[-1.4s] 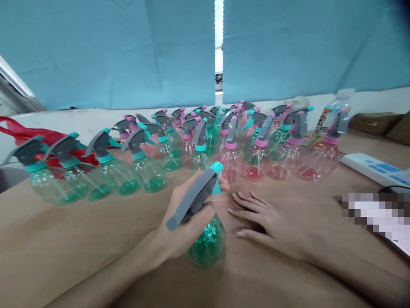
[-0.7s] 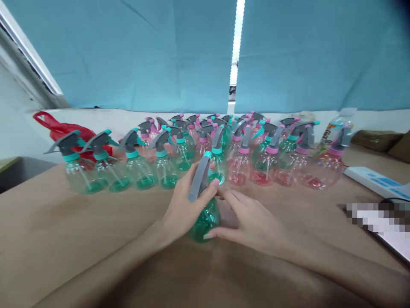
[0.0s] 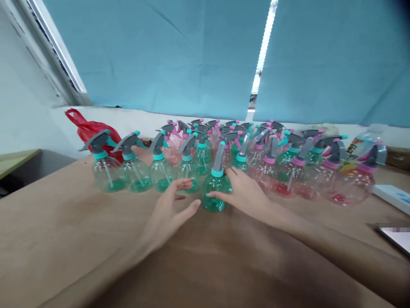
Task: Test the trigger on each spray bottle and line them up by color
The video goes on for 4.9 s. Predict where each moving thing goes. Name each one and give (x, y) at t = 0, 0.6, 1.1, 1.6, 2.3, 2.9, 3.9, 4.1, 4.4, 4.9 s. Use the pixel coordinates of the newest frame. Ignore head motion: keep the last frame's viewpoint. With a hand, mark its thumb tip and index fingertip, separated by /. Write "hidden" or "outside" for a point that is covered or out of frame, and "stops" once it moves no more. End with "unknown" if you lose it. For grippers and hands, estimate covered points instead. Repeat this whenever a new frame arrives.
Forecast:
green spray bottle with gray head: (217, 181) (214, 169) (214, 162) stops
green spray bottle with gray head: (241, 160) (241, 160) (241, 160) (239, 164) (249, 185) (266, 219) (280, 214) (279, 212) (278, 215) (274, 210)
left hand: (199, 198)/(192, 182) (195, 206)/(195, 196) (204, 195)/(204, 187) (229, 190)/(230, 186) (255, 180)/(243, 164) (279, 196)/(279, 180) (282, 200)/(295, 189) (281, 198)/(292, 188) (281, 202)/(289, 199) (283, 199)/(290, 180)
right hand: (209, 194)/(220, 178) (208, 177)/(221, 165) (226, 180)/(231, 168) (233, 170)/(246, 152) (248, 193)/(251, 181) (271, 251)/(263, 208) (281, 239)/(268, 209) stops

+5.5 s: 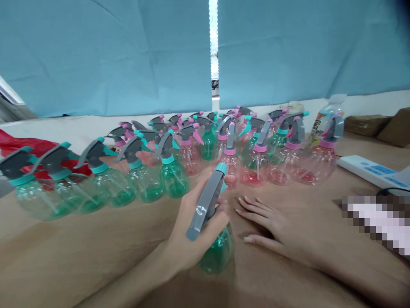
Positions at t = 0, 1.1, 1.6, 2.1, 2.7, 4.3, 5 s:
left hand: (222, 212)/(236, 183) (223, 209)/(234, 194) (225, 207)/(238, 184) unknown

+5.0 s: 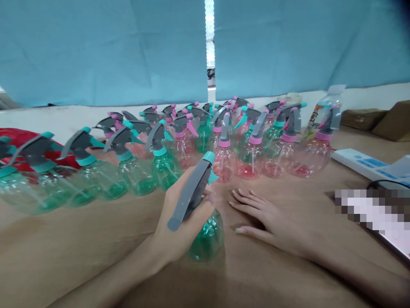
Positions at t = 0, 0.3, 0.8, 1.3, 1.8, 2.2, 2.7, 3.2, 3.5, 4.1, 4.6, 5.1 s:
green spray bottle with gray head: (202, 214) (203, 214) (200, 218) (199, 216) (198, 215) (191, 209) (193, 170) (194, 160) (192, 154) stops
pink spray bottle with gray head: (224, 151) (224, 151) (224, 151) (224, 151) (224, 151) (224, 151) (224, 151) (224, 151) (224, 151) (222, 151) (223, 154) (230, 180)
right hand: (239, 233)/(228, 202) (239, 233)/(229, 202) (239, 232)/(229, 202) (239, 233)/(229, 202) (225, 246)/(218, 202) (188, 238)/(197, 192) (193, 188)/(200, 167) (193, 176)/(201, 161) (200, 173)/(204, 155) (219, 157)/(229, 138) (220, 159)/(227, 152) (228, 190)/(236, 177)

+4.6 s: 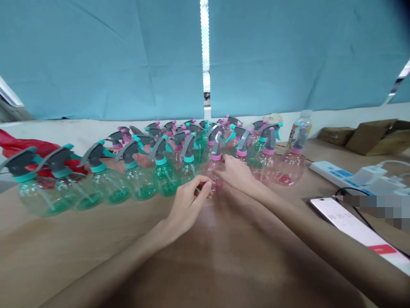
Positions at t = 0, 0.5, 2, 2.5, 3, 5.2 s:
pink spray bottle with gray head: (216, 164) (219, 185) (189, 215) (189, 216) hidden (190, 215)
left hand: (210, 183)/(212, 190) (220, 181)/(214, 165) (198, 202)/(201, 200) (195, 203)/(203, 200) unknown
right hand: (213, 169)/(220, 162) (218, 194)/(226, 183) unknown

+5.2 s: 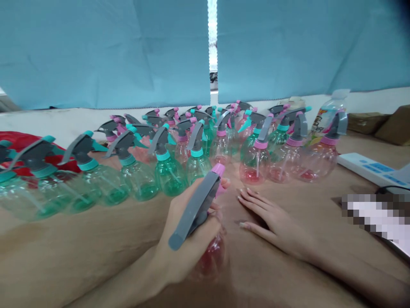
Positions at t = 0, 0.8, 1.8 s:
left hand: (213, 216)/(226, 205) (214, 210)/(217, 205) (217, 207)/(218, 204)

